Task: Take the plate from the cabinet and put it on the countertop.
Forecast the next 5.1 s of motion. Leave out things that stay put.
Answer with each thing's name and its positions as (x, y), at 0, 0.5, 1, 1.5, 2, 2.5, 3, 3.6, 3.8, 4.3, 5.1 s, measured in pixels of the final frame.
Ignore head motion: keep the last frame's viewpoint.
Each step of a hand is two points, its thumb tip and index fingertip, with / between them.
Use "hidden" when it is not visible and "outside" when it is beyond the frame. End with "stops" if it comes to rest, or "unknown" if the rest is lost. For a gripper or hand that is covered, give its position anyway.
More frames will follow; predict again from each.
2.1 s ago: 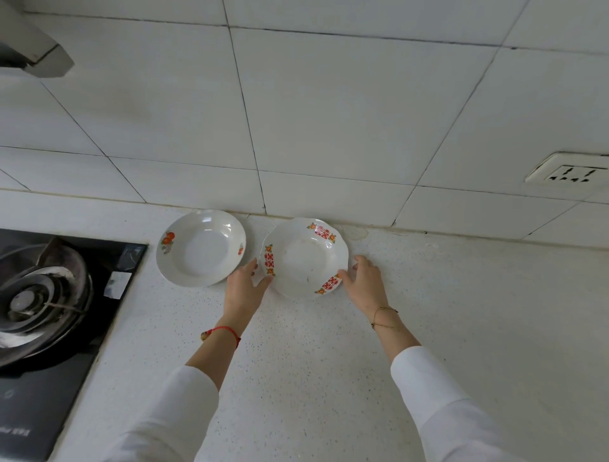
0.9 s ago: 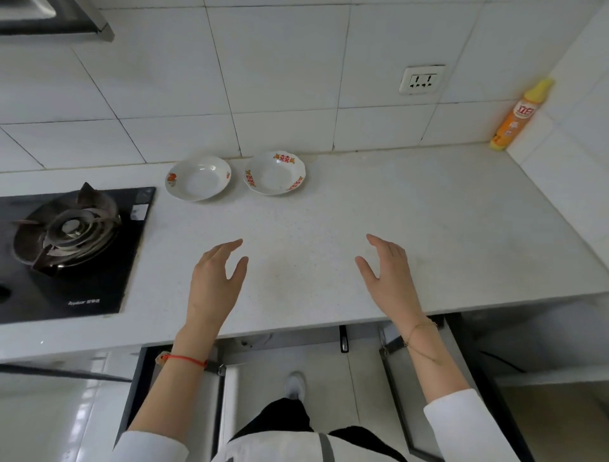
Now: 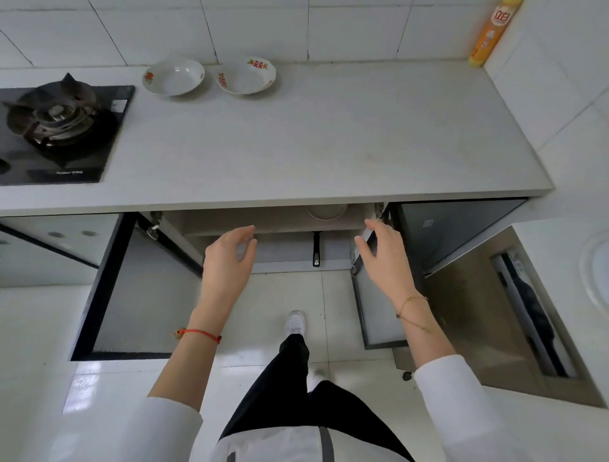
white plate with pink flowers: (326, 211) (326, 211) (326, 211) (323, 208) (319, 220) (306, 243) (299, 245) (294, 249) (293, 252) (295, 211) (308, 95)
left hand: (251, 241)/(252, 228) (284, 230)/(285, 223) (297, 219)/(297, 214) (307, 206)/(304, 209) (302, 222)/(302, 221) (287, 247)/(288, 241) (281, 252)/(280, 243) (276, 264)/(272, 254) (273, 270)/(267, 257) (265, 239)/(258, 220) (275, 114)/(274, 98)
right hand: (358, 237)/(366, 220) (344, 227)/(350, 217) (338, 217)/(345, 211) (339, 208)/(346, 205) (337, 222)/(337, 216) (325, 242)/(324, 235) (318, 245)/(318, 236) (317, 256)/(316, 248) (320, 259)/(320, 250) (334, 224)/(334, 208) (344, 118)/(347, 108)

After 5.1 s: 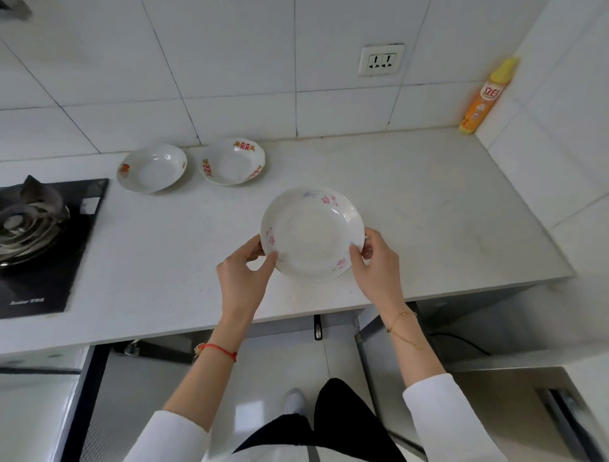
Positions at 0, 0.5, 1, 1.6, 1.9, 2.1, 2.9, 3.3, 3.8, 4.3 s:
white plate with pink flowers: (312, 233) (327, 176) (313, 144) (299, 152) stops
left hand: (274, 253)/(271, 234) (298, 191)/(294, 177) (292, 157)/(286, 147) (279, 168)/(280, 162) (279, 170)/(279, 163) (279, 167)/(276, 163) (224, 205)/(216, 189) (161, 291)/(148, 267) outside/(25, 454) outside
right hand: (353, 246)/(355, 232) (361, 186)/(363, 178) (341, 149)/(340, 146) (323, 155)/(324, 151) (321, 157)/(323, 151) (320, 154)/(328, 150) (300, 162)/(297, 148) (269, 206)/(263, 186) (207, 345)/(204, 315) (201, 401)/(197, 368)

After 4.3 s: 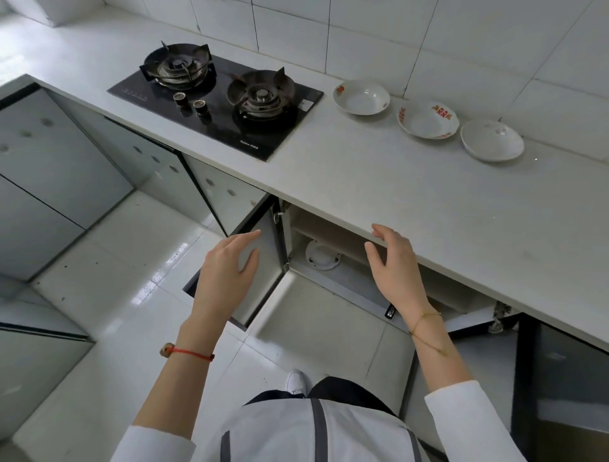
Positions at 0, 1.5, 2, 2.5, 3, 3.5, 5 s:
scalloped plate with blue flowers: (324, 254) (324, 254) (324, 254) (320, 254) (315, 264) (306, 261) (303, 283)
left hand: (253, 251)/(259, 233) (294, 261)/(296, 256) (298, 261)/(298, 260) (304, 258)/(302, 259) (300, 268)/(301, 264) (290, 269)/(290, 262) (275, 304)/(268, 290)
right hand: (369, 242)/(373, 224) (332, 269)/(333, 265) (331, 262)/(335, 259) (335, 259)/(337, 255) (329, 270)/(332, 264) (322, 265)/(323, 257) (332, 295)/(336, 281)

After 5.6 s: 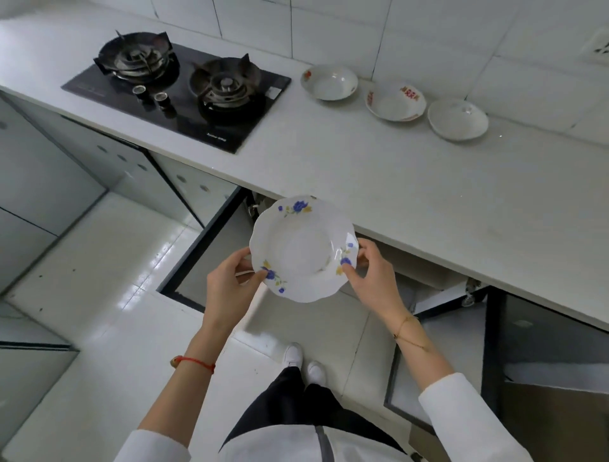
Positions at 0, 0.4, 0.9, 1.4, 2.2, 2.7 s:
scalloped plate with blue flowers: (304, 249) (357, 224) (460, 202) (547, 149) (529, 142) (527, 142)
left hand: (263, 272)/(258, 250) (313, 236)/(314, 215) (415, 200)/(422, 182) (508, 152)/(509, 139) (500, 147)/(504, 142) (505, 146)/(503, 142)
right hand: (343, 263)/(350, 246) (394, 250)/(405, 232) (488, 235)/(506, 222) (577, 177)/(585, 168) (553, 161)/(557, 155) (549, 159)/(555, 156)

